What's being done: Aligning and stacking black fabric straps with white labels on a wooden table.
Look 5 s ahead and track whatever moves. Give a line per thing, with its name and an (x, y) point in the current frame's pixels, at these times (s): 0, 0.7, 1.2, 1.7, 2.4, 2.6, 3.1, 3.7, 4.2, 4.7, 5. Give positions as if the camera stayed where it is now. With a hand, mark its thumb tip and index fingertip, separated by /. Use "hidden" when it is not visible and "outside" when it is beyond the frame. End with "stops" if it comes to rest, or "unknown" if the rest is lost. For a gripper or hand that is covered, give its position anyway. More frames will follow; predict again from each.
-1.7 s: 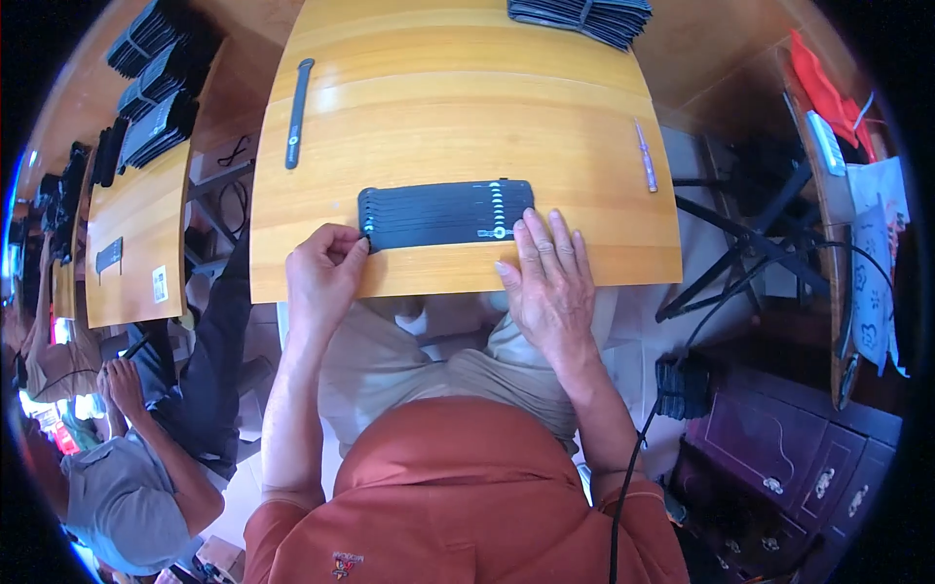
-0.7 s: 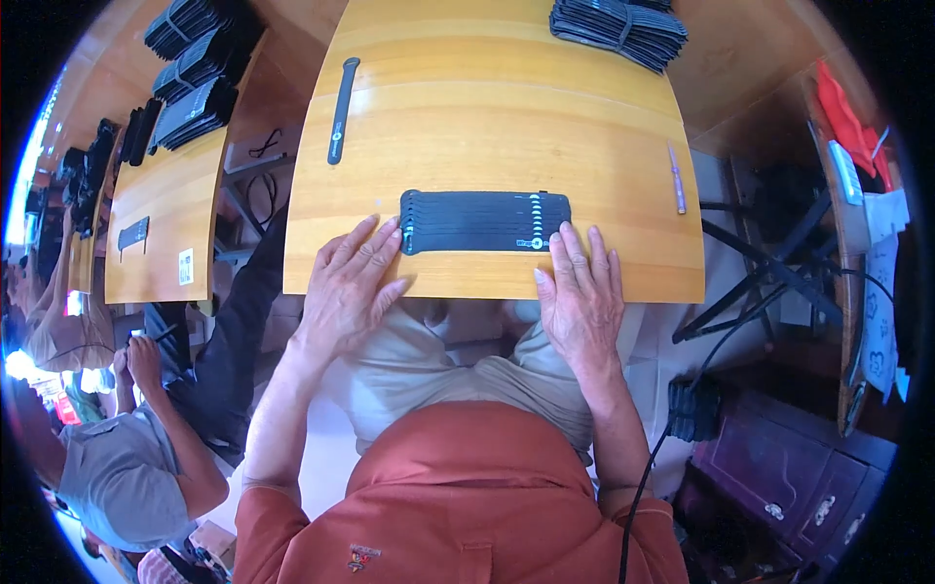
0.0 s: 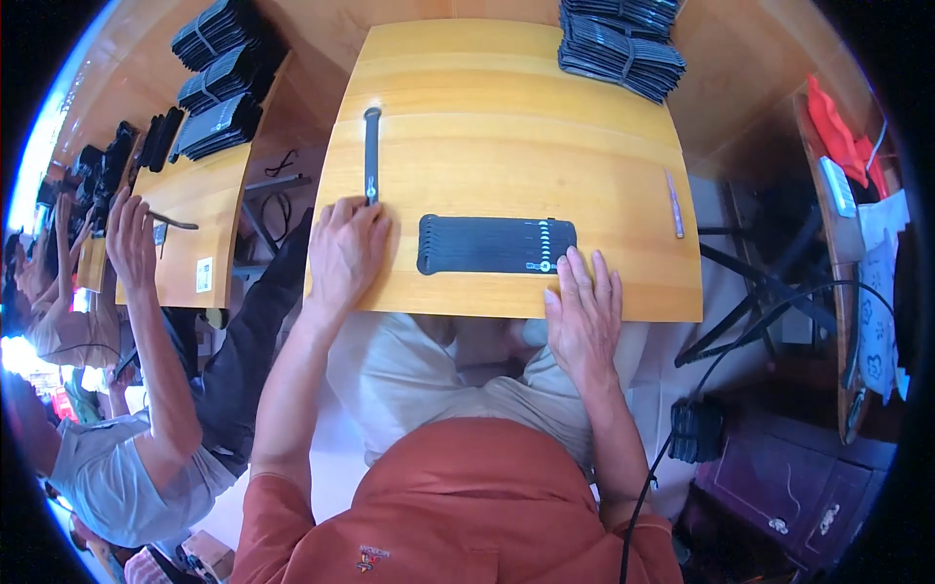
black fabric strap with white label: (371, 161) (365, 242) (367, 337) (477, 300) (493, 268) stops
left hand: (383, 221)/(375, 207) (372, 331)/(368, 319) (356, 314)/(377, 313) (400, 295)/(407, 291) (415, 270)/(414, 270) stops
right hand: (547, 297)/(563, 261) (408, 319)/(397, 296) (457, 393)/(449, 387) (565, 312)/(569, 303) (575, 278)/(576, 269) stops

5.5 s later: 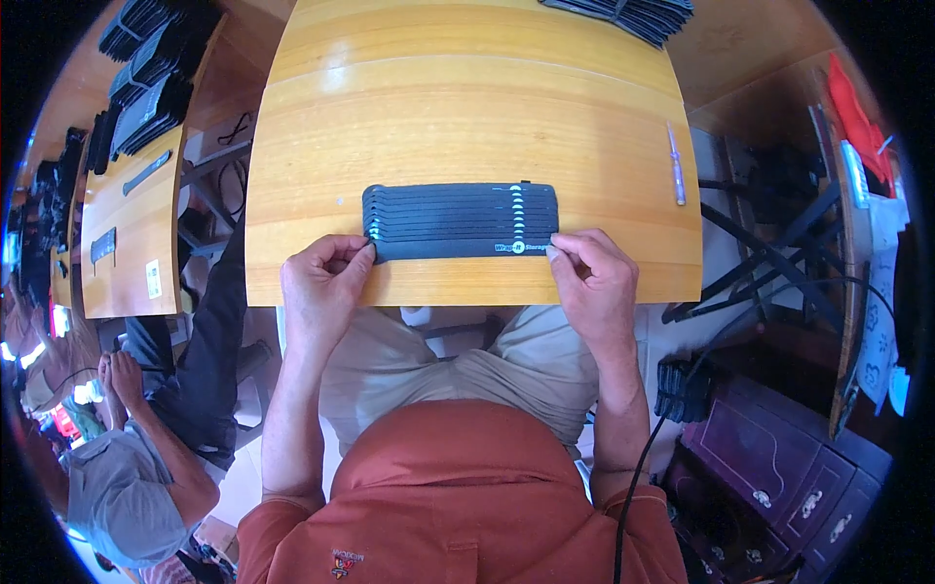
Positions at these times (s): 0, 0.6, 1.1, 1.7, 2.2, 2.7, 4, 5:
left hand: (368, 251)/(364, 247) (366, 248)/(362, 245) (367, 248)/(363, 244) (363, 246)/(359, 241) (366, 244)/(363, 243) (366, 257)/(358, 242) (411, 296)/(385, 239) (424, 312)/(390, 239)
right hand: (557, 251)/(556, 241) (559, 250)/(554, 241) (564, 253)/(559, 242) (399, 314)/(419, 252) (463, 303)/(481, 251) (462, 301)/(479, 249) (460, 298)/(477, 248) (429, 284)/(441, 216)

